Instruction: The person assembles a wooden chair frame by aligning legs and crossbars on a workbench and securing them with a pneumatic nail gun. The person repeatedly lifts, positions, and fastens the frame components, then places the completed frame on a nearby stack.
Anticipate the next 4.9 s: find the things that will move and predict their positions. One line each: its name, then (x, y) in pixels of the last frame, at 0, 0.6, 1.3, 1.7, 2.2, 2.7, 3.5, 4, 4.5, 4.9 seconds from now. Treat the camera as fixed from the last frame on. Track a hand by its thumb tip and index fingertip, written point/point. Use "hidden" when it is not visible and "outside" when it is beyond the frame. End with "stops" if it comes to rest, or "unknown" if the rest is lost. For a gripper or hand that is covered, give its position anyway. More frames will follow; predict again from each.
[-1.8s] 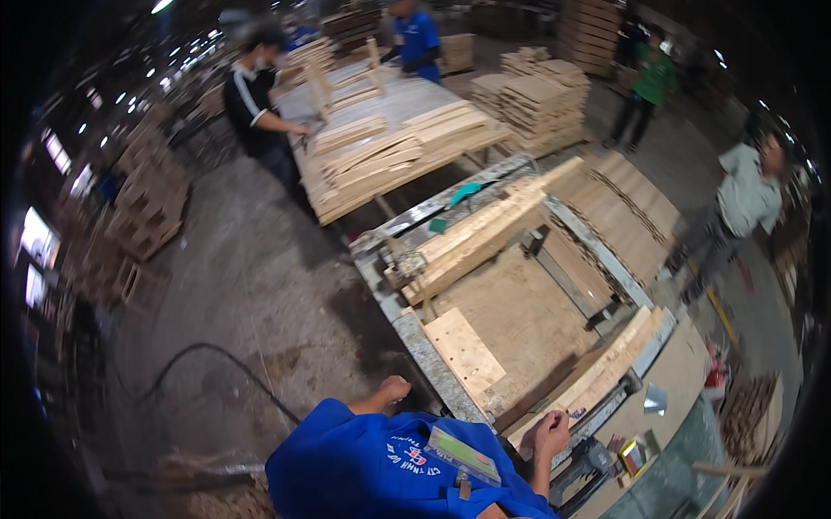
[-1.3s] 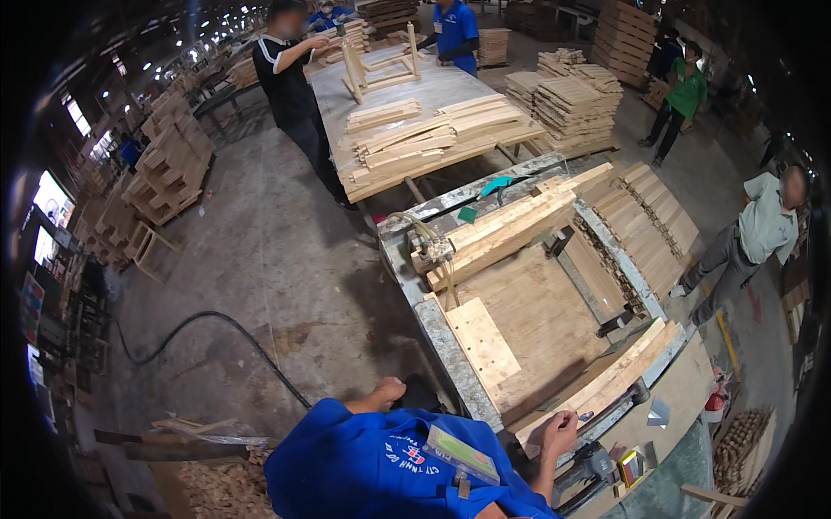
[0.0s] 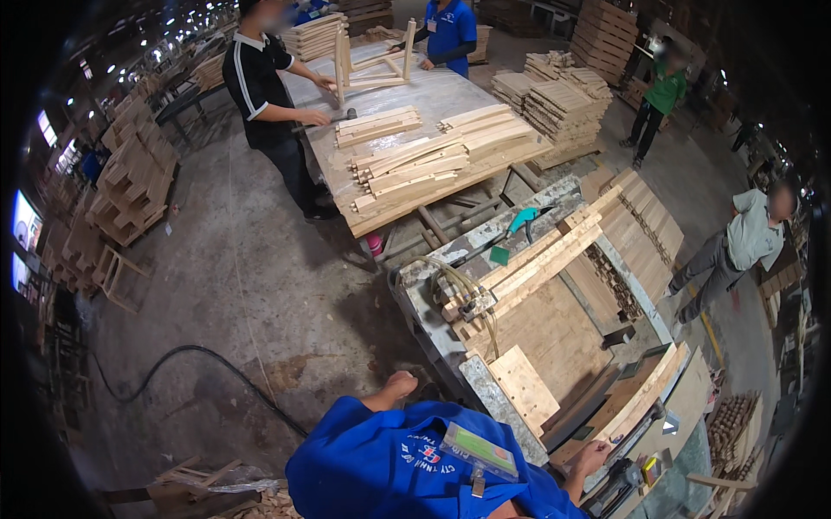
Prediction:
left hand: (419, 381)/(416, 391) (414, 387)/(411, 396) (426, 402)/(422, 414) (419, 413)/(416, 420) (419, 417)/(418, 420) (420, 406)/(417, 414) (422, 411)/(420, 418) (423, 407)/(418, 415) (422, 408)/(419, 413) (425, 413)/(421, 420)
right hand: (601, 440)/(600, 444) (600, 438)/(601, 441) (591, 406)/(591, 409) (538, 395)/(542, 397) (539, 395)/(545, 398) (535, 398)/(541, 403) (517, 412)/(522, 415) (510, 418)/(515, 417) stops

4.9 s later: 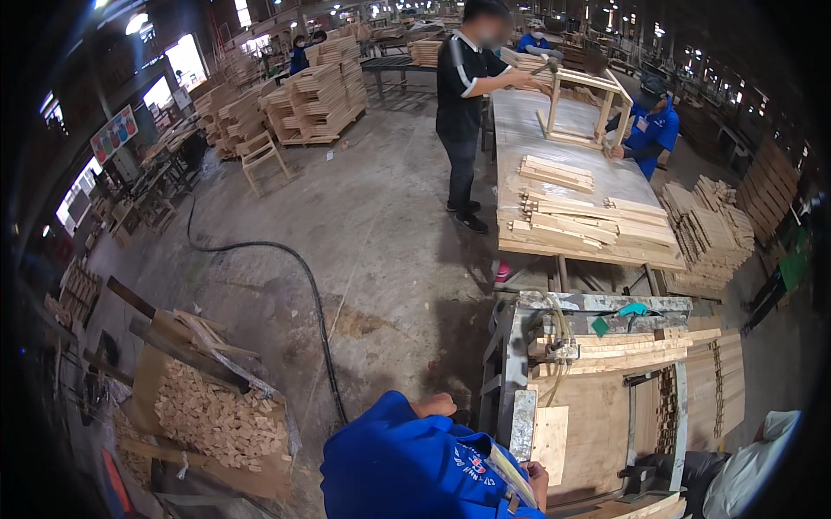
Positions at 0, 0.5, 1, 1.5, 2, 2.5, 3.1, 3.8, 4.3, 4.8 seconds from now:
left hand: (458, 414)/(450, 417) (458, 414)/(454, 418) (458, 411)/(449, 415) (470, 411)/(460, 414) (470, 409)/(468, 409) (466, 411)/(458, 413) (460, 409)/(450, 413) (444, 406)/(441, 411) (397, 374)/(399, 381) (398, 153)/(410, 165)
right hand: (519, 463)/(519, 466) (522, 462)/(521, 464) (515, 463)/(512, 467) (512, 457)/(511, 460) (515, 458)/(512, 461) (514, 460)/(512, 466) (517, 461)/(516, 466) (524, 422)/(523, 428) (512, 296)/(508, 303) (405, 98)/(420, 94)

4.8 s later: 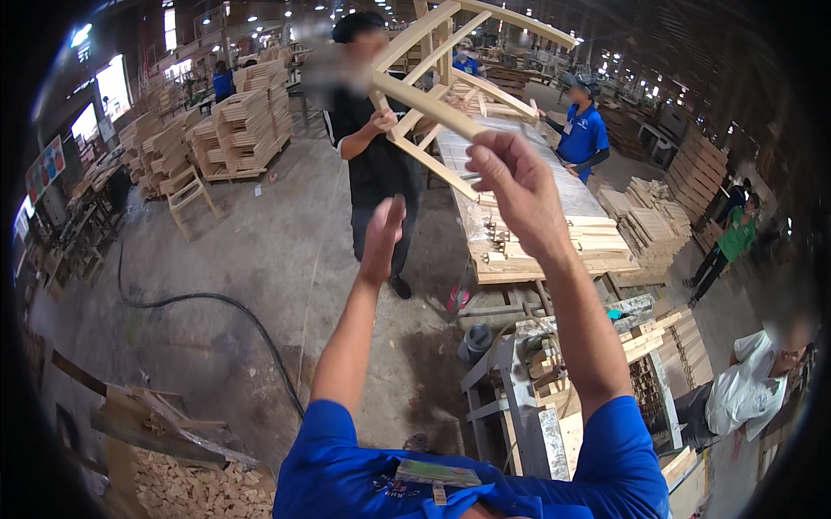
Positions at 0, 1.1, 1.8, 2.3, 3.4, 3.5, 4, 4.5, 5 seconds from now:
wooden chair frame: (461, 91) (489, 144) (664, 271) (649, 402) (645, 409) (649, 403) (640, 402) (657, 363) (651, 383)
left hand: (396, 202)/(401, 213) (519, 313)/(507, 301) (597, 246)/(610, 255) (697, 360)/(689, 347) (700, 324)/(689, 332) (698, 321)/(688, 330) (685, 318)/(679, 324) (642, 334)/(635, 336) (623, 350)/(616, 353)
right hand: (474, 152)/(472, 144) (578, 100)/(575, 107) (761, 448)/(768, 416) unknown

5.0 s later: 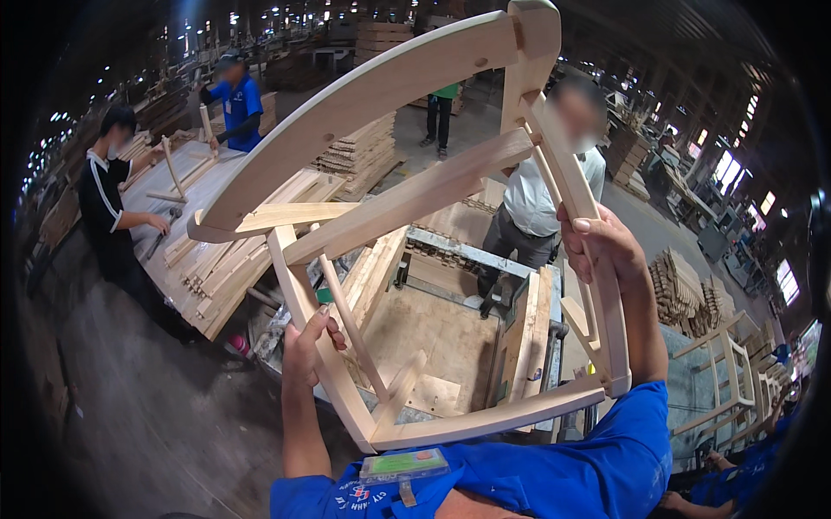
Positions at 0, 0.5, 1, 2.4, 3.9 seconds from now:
wooden chair frame: (435, 272) (441, 350) (463, 399) (516, 369) (450, 274)
black rubber mallet: hidden (559, 352) (559, 352) (559, 352) (608, 304)
left hand: (324, 312)/(327, 316) (330, 361)/(329, 366) (430, 335)/(384, 281) (540, 303)/(504, 271) (370, 268)/(362, 268)
right hand: (581, 222)/(564, 216) (602, 294)/(580, 263) (569, 329)/(542, 277) (638, 306)/(599, 247) (581, 313)/(574, 323)

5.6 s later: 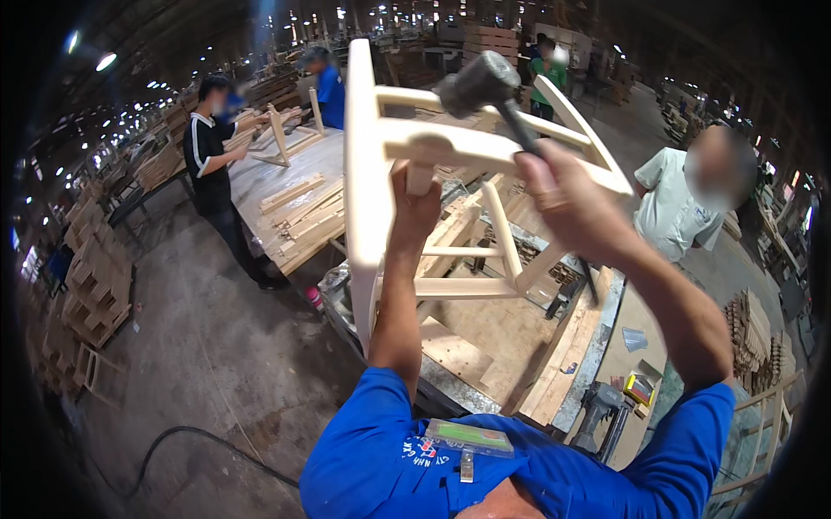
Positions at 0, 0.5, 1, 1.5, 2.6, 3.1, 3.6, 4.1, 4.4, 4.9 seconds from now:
wooden chair frame: (461, 201) (454, 193) (469, 184) (438, 173) (538, 215) (542, 202) (526, 195) (529, 254) (519, 282) (517, 291)
black rubber mallet: (500, 106) (683, 117) (723, 297) (719, 358) hidden hidden hidden hidden (614, 330) (614, 330)
left hand: (427, 179)/(424, 175) (430, 169)/(421, 159) (406, 170)/(400, 161) (389, 141)/(377, 124) (561, 127)/(560, 110) (463, 152)/(448, 126) (448, 170)/(449, 162) (467, 228)/(470, 225) (463, 252)/(464, 246) (472, 310)/(452, 317)
right hand: (550, 132)/(558, 149) (651, 78)/(648, 91) unknown

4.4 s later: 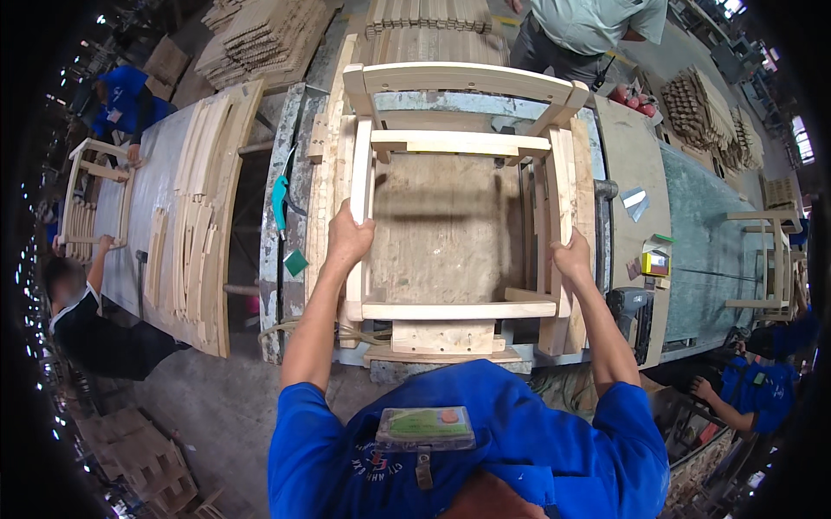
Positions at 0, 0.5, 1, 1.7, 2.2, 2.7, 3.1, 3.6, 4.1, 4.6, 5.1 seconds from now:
wooden chair frame: (461, 208) (456, 200) (450, 224) (448, 228) (446, 229) (445, 229) (446, 228) (438, 229) (447, 220) (444, 221) (442, 209)
black rubber mallet: (605, 208) (605, 208) (605, 208) (605, 208) (605, 208) (605, 208) (605, 208) (605, 208) (594, 215) (697, 15) outside
left hand: (367, 219)/(360, 205) (421, 259)/(403, 277) (410, 294)/(399, 313) (411, 299)/(401, 315) (312, 332)/(293, 312) (299, 354)/(280, 338) (308, 342)/(288, 327) (296, 347)/(276, 332) (425, 279)/(418, 281) (427, 278)/(418, 280) (426, 270)/(419, 274)
right hand: (553, 242)/(554, 230) (499, 245)/(503, 229) (483, 281)/(483, 275) (440, 168)/(454, 184) (441, 167)/(454, 182) (441, 168)/(453, 183) (440, 166)/(453, 183) (436, 170)/(444, 178) (584, 242)/(596, 238) (673, 21)/(644, 33) outside/(389, 23)

